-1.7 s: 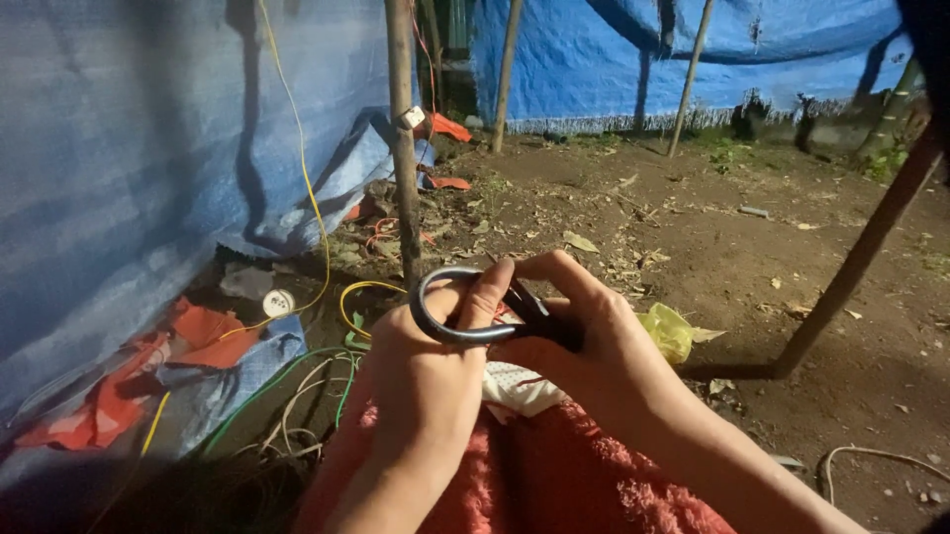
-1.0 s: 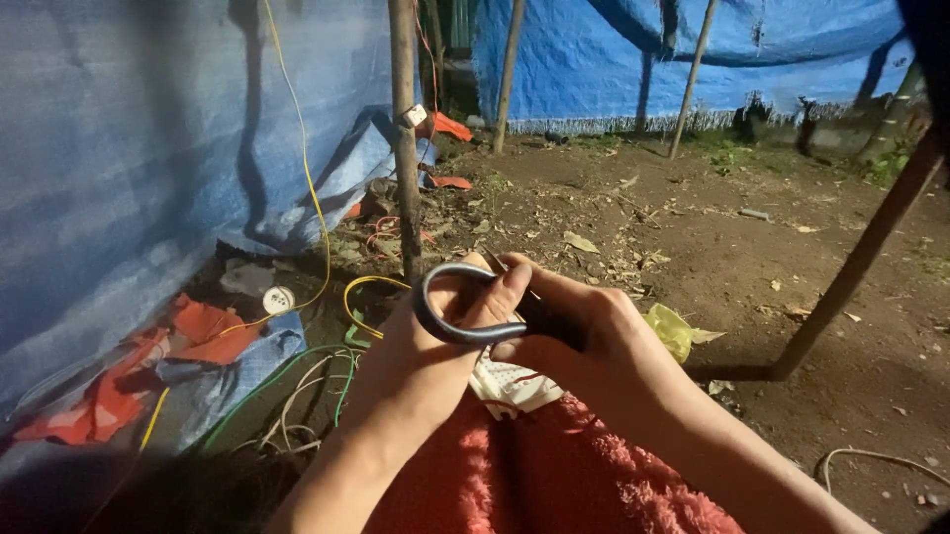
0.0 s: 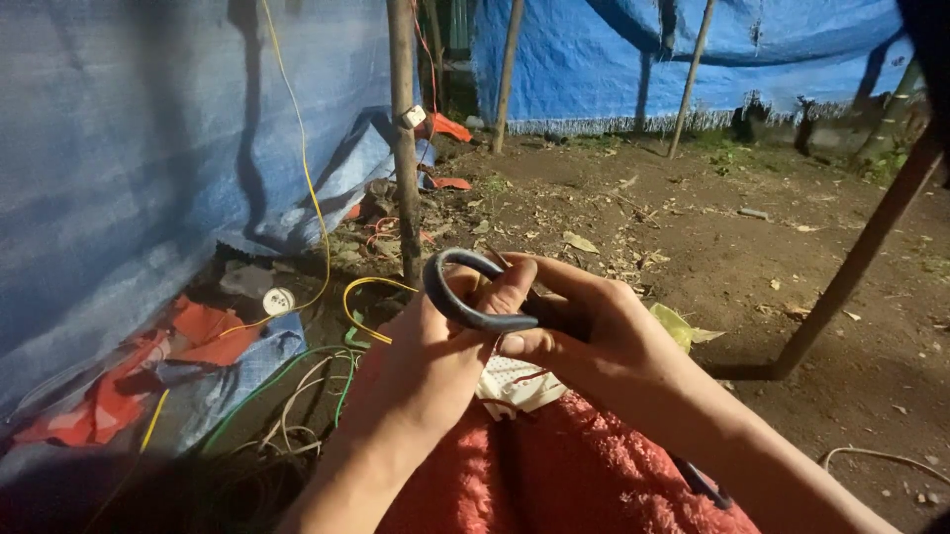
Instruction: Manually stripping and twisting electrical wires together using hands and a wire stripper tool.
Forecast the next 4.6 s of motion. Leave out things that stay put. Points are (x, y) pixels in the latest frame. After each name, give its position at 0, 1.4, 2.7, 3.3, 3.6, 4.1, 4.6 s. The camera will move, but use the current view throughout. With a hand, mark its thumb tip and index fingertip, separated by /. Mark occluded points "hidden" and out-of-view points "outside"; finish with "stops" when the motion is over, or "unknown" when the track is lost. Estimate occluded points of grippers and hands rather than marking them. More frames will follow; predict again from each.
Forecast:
large black metal scissors: (564, 317) (570, 313) (592, 355) (598, 357) (590, 370) stops
white socket box with attached yellow and red wires: (520, 377) (527, 371) (521, 367) (521, 367) (516, 362) (502, 361) (512, 360)
left hand: (519, 282)/(506, 331) (524, 293)/(496, 329) (504, 296)/(530, 322) (497, 315)/(514, 342) (510, 290)/(515, 314) (473, 278)/(481, 310) (504, 323)/(513, 310)
right hand: (501, 355)/(478, 277) (521, 333)/(516, 247) (548, 283)/(538, 282) (556, 284)/(553, 286) (564, 289)/(553, 287) (551, 282)/(535, 285) (562, 286)/(569, 300)

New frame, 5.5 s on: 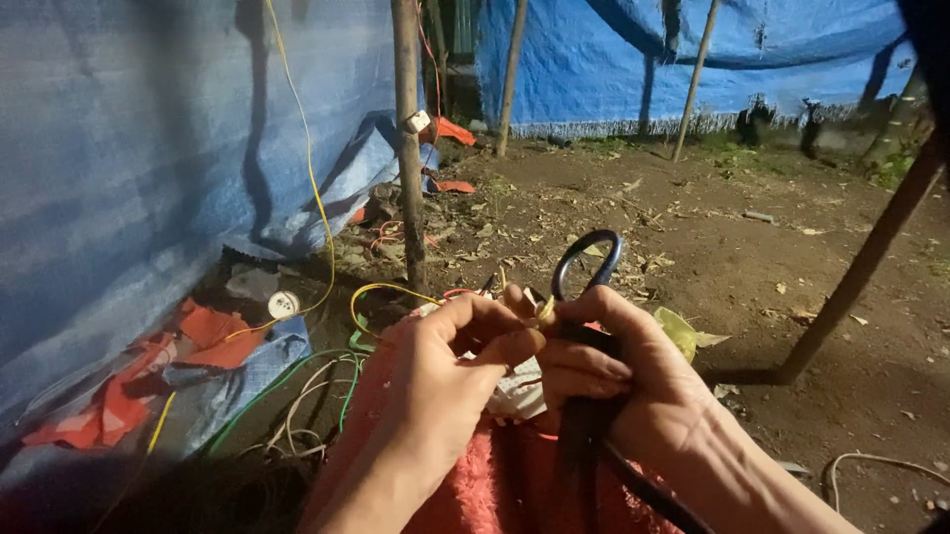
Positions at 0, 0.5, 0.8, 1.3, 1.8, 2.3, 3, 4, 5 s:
white socket box with attached yellow and red wires: (515, 380) (511, 369) (512, 370) (509, 369) (508, 365) (508, 372) (505, 363) (507, 363) (509, 372)
left hand: (535, 347)/(525, 336) (496, 339)/(518, 275) (525, 333)/(537, 271) (480, 335)/(517, 274) (485, 332)/(509, 273) (508, 322)/(511, 285) (490, 300)/(489, 293) (497, 304)/(495, 300) (466, 340)/(505, 311)
right hand: (575, 307)/(569, 314) (562, 286)/(563, 302) (570, 276)/(551, 290) (567, 279)/(551, 292) (566, 296)/(549, 305) (557, 305)/(556, 313) (553, 300)/(544, 298) (558, 292)/(536, 265) (566, 292)/(544, 263)

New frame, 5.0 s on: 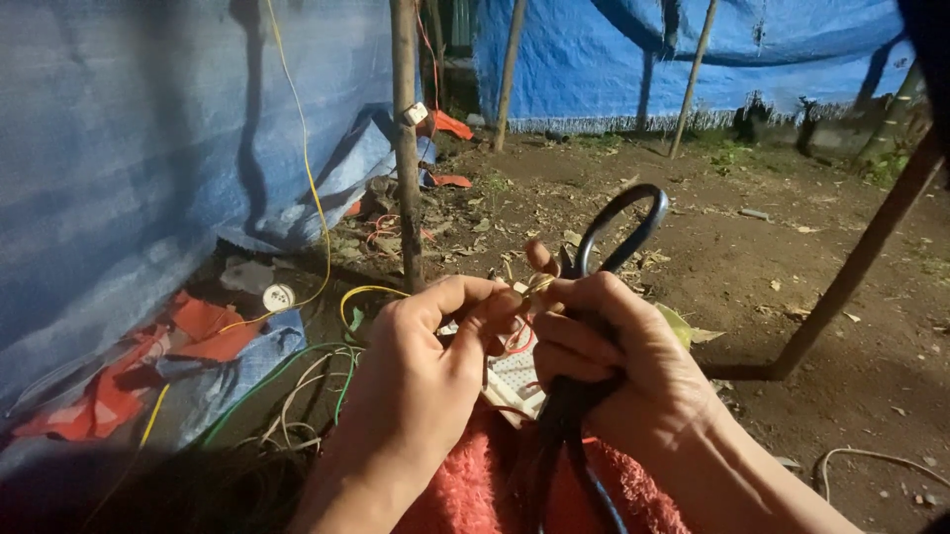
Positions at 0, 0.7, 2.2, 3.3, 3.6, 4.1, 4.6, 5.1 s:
large black metal scissors: (576, 378) (572, 378) (581, 374) (588, 366) (595, 364) (586, 371) (591, 368) (598, 364)
white socket box with attached yellow and red wires: (511, 365) (514, 386) (509, 351) (515, 347) stops
left hand: (468, 333)/(507, 304) (515, 322)/(535, 329) (505, 294)/(510, 257) (520, 272)/(558, 238) (509, 272)/(549, 232) (526, 277)/(560, 235) (518, 278)/(537, 251) (518, 270)/(550, 236)
right hand: (568, 285)/(546, 256) (554, 289)/(552, 284) (569, 283)/(551, 284) (579, 265)/(574, 264) (580, 261)/(566, 254) (577, 266)/(576, 264) (573, 258)/(582, 269) (576, 256)/(559, 256)

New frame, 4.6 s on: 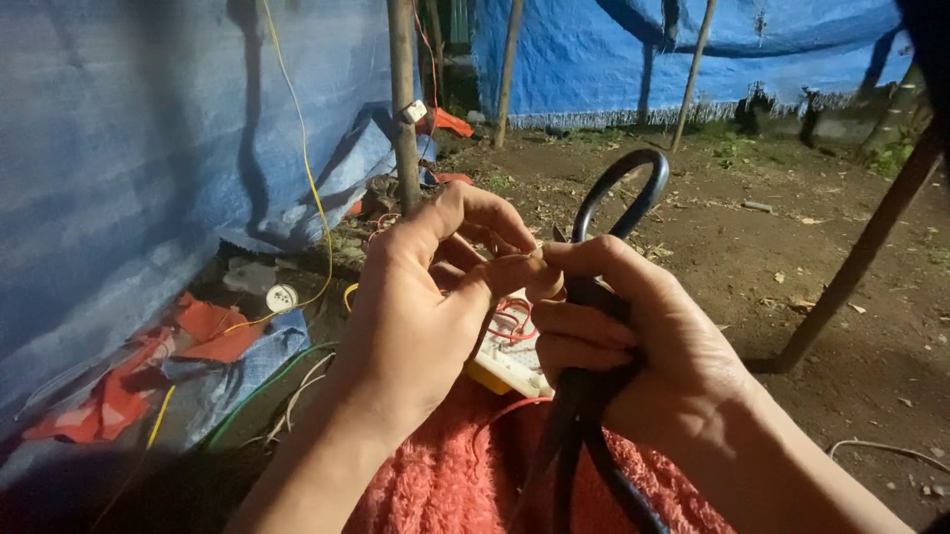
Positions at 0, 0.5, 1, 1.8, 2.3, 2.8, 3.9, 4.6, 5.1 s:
large black metal scissors: (588, 362) (595, 358) (596, 359) (607, 352) (601, 359) (588, 368) (536, 297) (539, 294) (552, 342)
white socket box with attached yellow and red wires: (511, 341) (510, 341) (513, 342) (522, 346) (515, 350) (508, 351) (514, 370) (510, 365) (516, 371)
left hand: (513, 273)/(531, 245) (513, 265)/(544, 230) (516, 260)/(523, 218) (528, 278)/(528, 256) (500, 267)/(508, 256) (503, 264)/(493, 207) (416, 333)/(426, 332) (442, 313)/(403, 345) (456, 322)/(473, 351)
right hand: (569, 252)/(577, 263) (571, 249)/(554, 250) (572, 251)/(545, 250) (564, 249)/(538, 253) (549, 254)/(572, 278) (558, 276)/(547, 260) (447, 292)/(460, 251) (451, 296)/(467, 227) (489, 284)/(507, 309)

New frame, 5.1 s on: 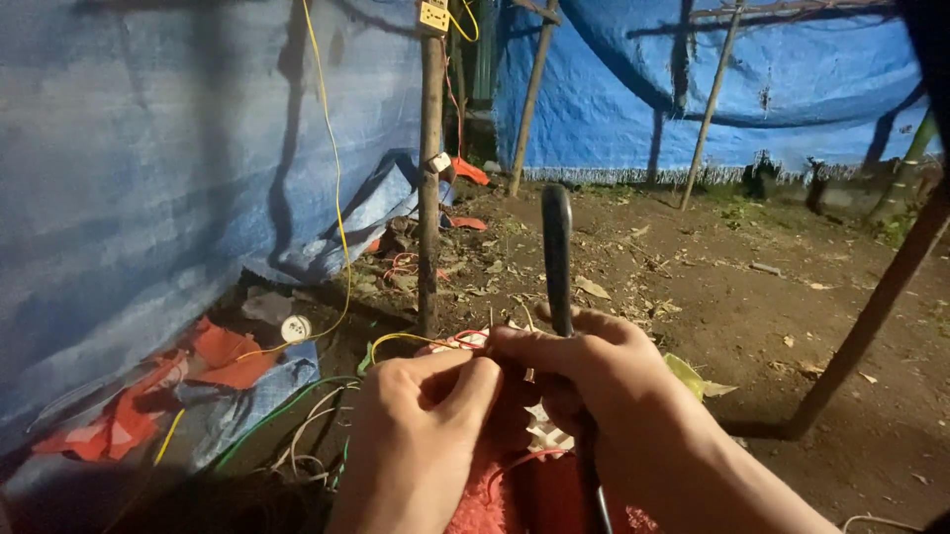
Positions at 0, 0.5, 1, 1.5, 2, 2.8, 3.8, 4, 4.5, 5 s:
large black metal scissors: (576, 398) (589, 433) (594, 453) (592, 470) (585, 473) (620, 429) (603, 428) (605, 424) (695, 389) (613, 408)
white socket box with attached yellow and red wires: (540, 424) (531, 421) (539, 438) hidden hidden (542, 412) (533, 411) (532, 410) (556, 403) (533, 385)
left hand: (485, 373)/(498, 402) (505, 360)/(527, 363) (564, 371)/(566, 398) (544, 365)/(553, 389) (555, 384)/(560, 376) (518, 402)/(521, 375) (512, 383)/(524, 359) (512, 379)/(525, 364) (500, 375)/(507, 353) (505, 373)/(528, 351)
right hand: (517, 336)/(533, 362) (558, 339)/(544, 324) (575, 348)/(576, 347) (580, 336)/(574, 343) (583, 346)/(583, 354) (578, 324)/(574, 339) (556, 339)/(547, 349) (562, 338)/(545, 344) (632, 264)/(602, 307) (554, 458)/(537, 307)

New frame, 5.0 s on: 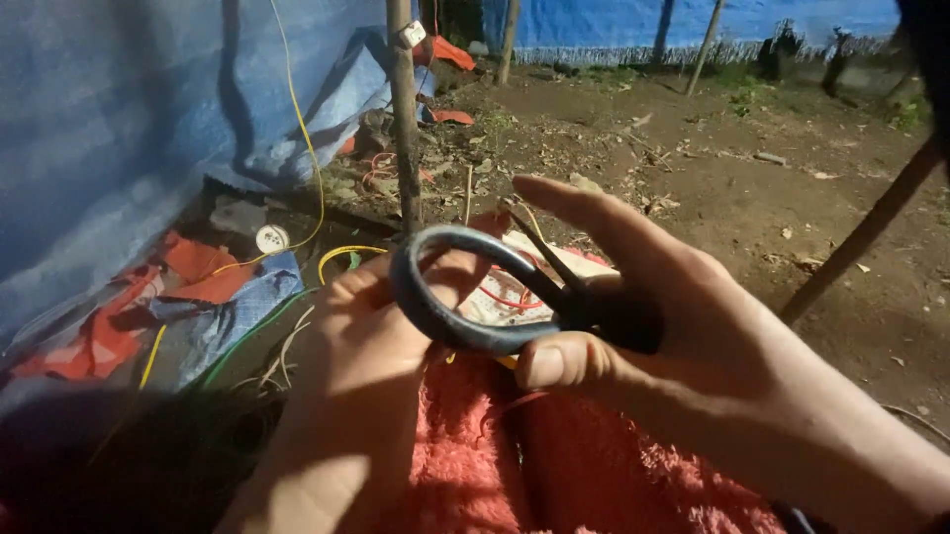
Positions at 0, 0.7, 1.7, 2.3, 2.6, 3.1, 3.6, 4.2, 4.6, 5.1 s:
large black metal scissors: (612, 314) (596, 321) (598, 324) (590, 336) (590, 338) (589, 332) (589, 332) (589, 326) (599, 325) (587, 325)
white socket box with attached yellow and red wires: (512, 291) (519, 298) (521, 297) (520, 316) (520, 317) (518, 314) (517, 317) (517, 314) (518, 324) (522, 301)
left hand: (477, 276)/(506, 250) (487, 289)/(508, 315) (449, 330)/(478, 350) (490, 315)/(499, 294) (498, 312)/(502, 294) (511, 293)/(504, 297) (515, 299)/(504, 297) (499, 300)/(513, 290) (503, 292)/(512, 293) (482, 264)/(478, 311)
right hand: (530, 383)/(516, 191) (541, 377)/(506, 219) (551, 391)/(490, 250) (504, 417)/(504, 255) (513, 419)/(502, 256) (505, 395)/(499, 258) (517, 409)/(489, 243) (540, 368)/(477, 249) (547, 357)/(477, 259) (529, 360)/(502, 237)

